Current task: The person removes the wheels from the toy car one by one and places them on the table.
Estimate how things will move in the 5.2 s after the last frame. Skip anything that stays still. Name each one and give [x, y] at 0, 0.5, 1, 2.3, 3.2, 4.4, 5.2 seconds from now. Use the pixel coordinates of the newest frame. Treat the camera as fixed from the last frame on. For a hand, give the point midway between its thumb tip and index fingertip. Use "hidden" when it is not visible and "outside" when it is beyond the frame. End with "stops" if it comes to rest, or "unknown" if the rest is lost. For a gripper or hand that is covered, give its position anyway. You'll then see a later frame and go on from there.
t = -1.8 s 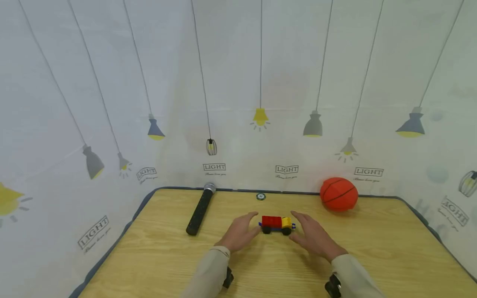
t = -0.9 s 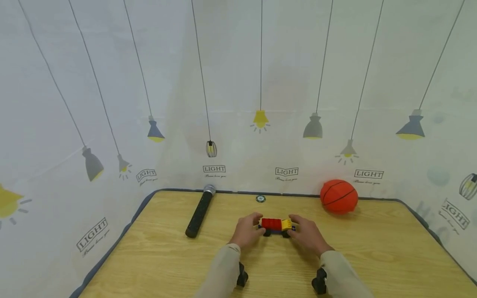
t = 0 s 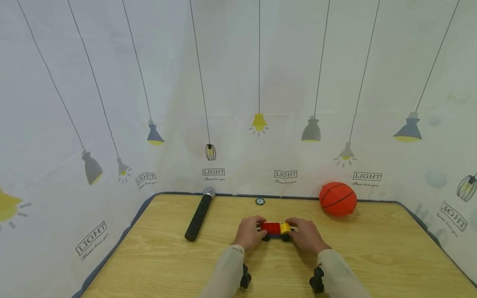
black toy wheel: [285, 238] [286, 236] [286, 229] [282, 221] [279, 225] [277, 223] [299, 225]
black toy wheel: [266, 238] [268, 244] [272, 245] [279, 245] [274, 248] stops
left hand: [267, 222] [275, 225] [277, 220] [278, 217] [278, 220] [275, 217] [273, 218]
right hand: [285, 224] [283, 223] [280, 215] [278, 221] [276, 225] [279, 216] [299, 219]

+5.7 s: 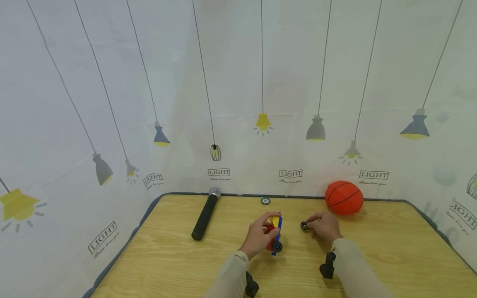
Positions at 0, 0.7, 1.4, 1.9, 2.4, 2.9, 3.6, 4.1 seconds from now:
right hand: [305, 220] [305, 221] [307, 221] [308, 219] [294, 216] [281, 231] [277, 237] [275, 237]

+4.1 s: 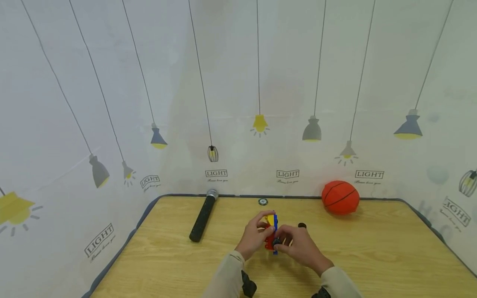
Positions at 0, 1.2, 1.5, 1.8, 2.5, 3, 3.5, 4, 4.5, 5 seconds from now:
black toy wheel: [277, 243] [278, 244] [278, 244] [277, 244] [284, 232] [297, 226] [310, 224] [312, 227] stops
right hand: [273, 237] [273, 244] [272, 244] [272, 243] [283, 229] [297, 219] [310, 219] [313, 222] stops

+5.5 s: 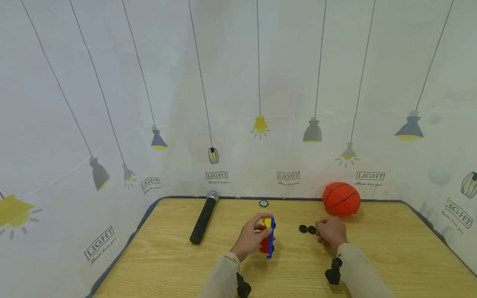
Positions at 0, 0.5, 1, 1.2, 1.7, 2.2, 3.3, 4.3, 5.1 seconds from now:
red, yellow and blue toy car: [268, 237] [268, 236] [271, 235] [272, 233] [269, 226] [267, 232] [269, 238] [270, 241] [269, 248]
black toy wheel: [273, 248] [272, 247] hidden hidden hidden hidden [281, 229] stops
black toy wheel: [274, 225] [274, 224] hidden hidden hidden hidden [272, 253] [272, 256] [270, 263]
left hand: [271, 218] [271, 218] [271, 217] [270, 215] [265, 211] [262, 220] [273, 218] [277, 224] [275, 230]
right hand: [314, 223] [301, 216] [281, 225] [274, 227] [269, 227] [274, 227] [278, 215] [276, 231] [280, 234]

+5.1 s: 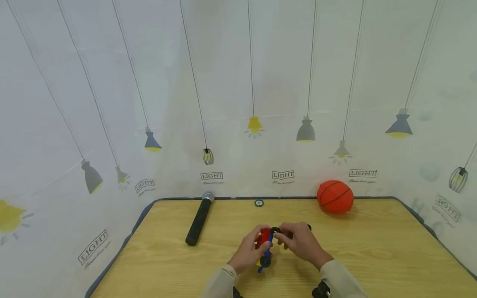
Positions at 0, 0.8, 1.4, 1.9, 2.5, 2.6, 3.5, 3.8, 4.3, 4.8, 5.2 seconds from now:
red, yellow and blue toy car: [265, 247] [263, 245] [261, 246] [261, 245] [262, 245] [262, 245] [263, 243] [264, 242] [263, 235] stops
black toy wheel: [275, 232] [296, 228] [315, 228] stops
black toy wheel: [265, 262] [263, 259] [262, 259] [262, 259] [263, 258] [263, 258] [264, 257] [267, 253] [268, 246] stops
left hand: [271, 229] [268, 227] [267, 227] [267, 227] [267, 226] [267, 227] [268, 225] [267, 222] [265, 216] stops
right hand: [275, 233] [297, 223] [314, 221] [316, 221] [316, 222] [316, 222] [314, 217] [297, 215] [276, 226] [267, 235] [265, 235]

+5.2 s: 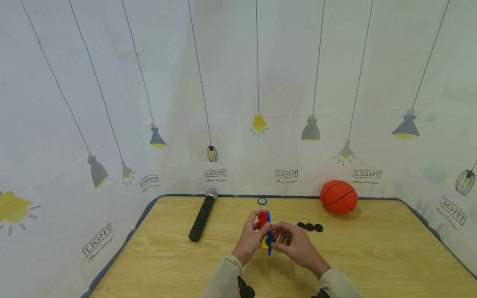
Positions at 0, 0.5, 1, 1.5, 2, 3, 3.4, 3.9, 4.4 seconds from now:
red, yellow and blue toy car: [265, 232] [266, 233] [265, 234] [265, 234] [263, 234] [259, 238] stops
black toy wheel: [271, 242] [272, 243] [269, 244] [269, 243] [269, 242] [292, 233] [310, 230] [323, 232] [324, 227]
left hand: [268, 212] [268, 214] [266, 216] [266, 216] [265, 215] [262, 217] [259, 216] stops
right hand: [268, 233] [270, 235] [271, 240] [274, 243] [274, 242] [291, 225] [309, 222] [321, 224] [323, 221]

